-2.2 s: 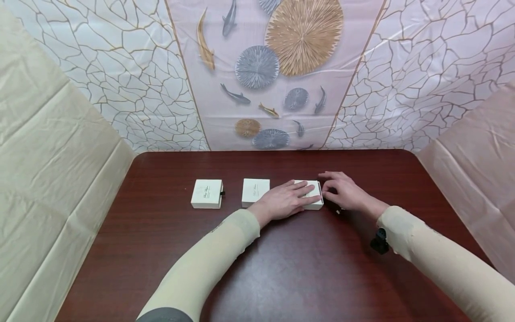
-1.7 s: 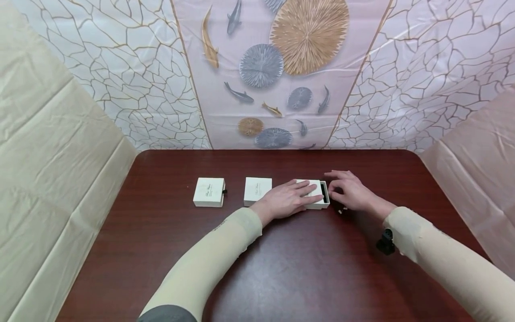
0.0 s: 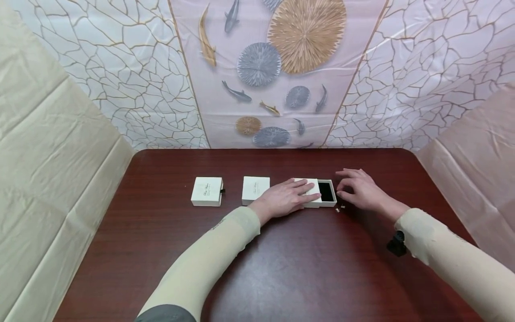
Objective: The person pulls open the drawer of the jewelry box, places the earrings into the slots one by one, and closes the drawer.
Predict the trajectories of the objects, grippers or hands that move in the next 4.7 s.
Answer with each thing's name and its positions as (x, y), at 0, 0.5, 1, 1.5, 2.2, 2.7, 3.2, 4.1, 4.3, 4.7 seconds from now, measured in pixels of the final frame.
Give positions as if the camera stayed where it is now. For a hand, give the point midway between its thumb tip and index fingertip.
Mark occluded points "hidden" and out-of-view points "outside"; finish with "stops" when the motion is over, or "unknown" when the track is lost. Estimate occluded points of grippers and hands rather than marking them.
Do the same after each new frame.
small stud earring: (337, 210) (337, 210) (337, 210) (337, 209) hidden hidden (335, 190) (325, 184) stops
right hand: (343, 193) (346, 202) (343, 210) (344, 209) (346, 208) (345, 202) (340, 190) (330, 185) stops

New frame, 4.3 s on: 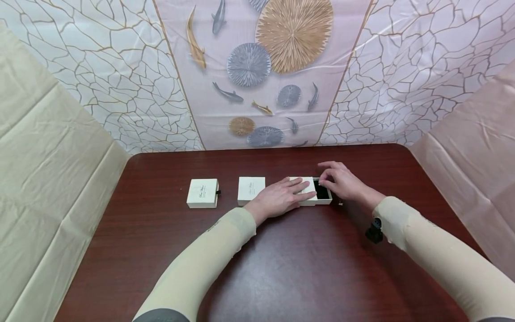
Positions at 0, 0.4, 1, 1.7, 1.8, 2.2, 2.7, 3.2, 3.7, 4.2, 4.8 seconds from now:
right hand: (325, 183) (323, 183) (325, 182) (325, 185) (324, 186) (323, 185) (324, 184) (325, 184) (332, 184) (344, 192) (344, 203)

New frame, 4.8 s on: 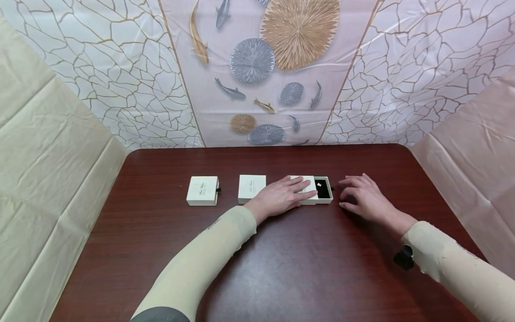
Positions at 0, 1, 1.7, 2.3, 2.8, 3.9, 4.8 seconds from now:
small stud earring: (340, 203) (340, 200) (326, 189) (320, 192) stops
right hand: (345, 202) (346, 199) (332, 188) (326, 191) (325, 193) (327, 192) (335, 185)

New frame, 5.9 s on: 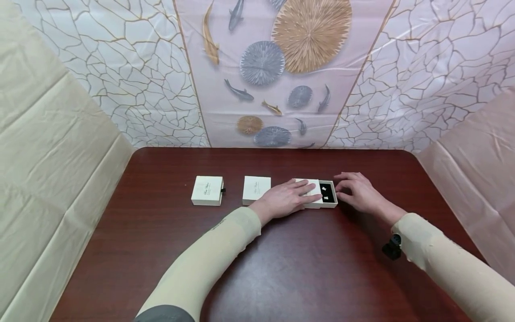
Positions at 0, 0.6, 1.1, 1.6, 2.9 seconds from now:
right hand: (341, 194) (340, 194) (336, 195) (332, 195) (329, 193)

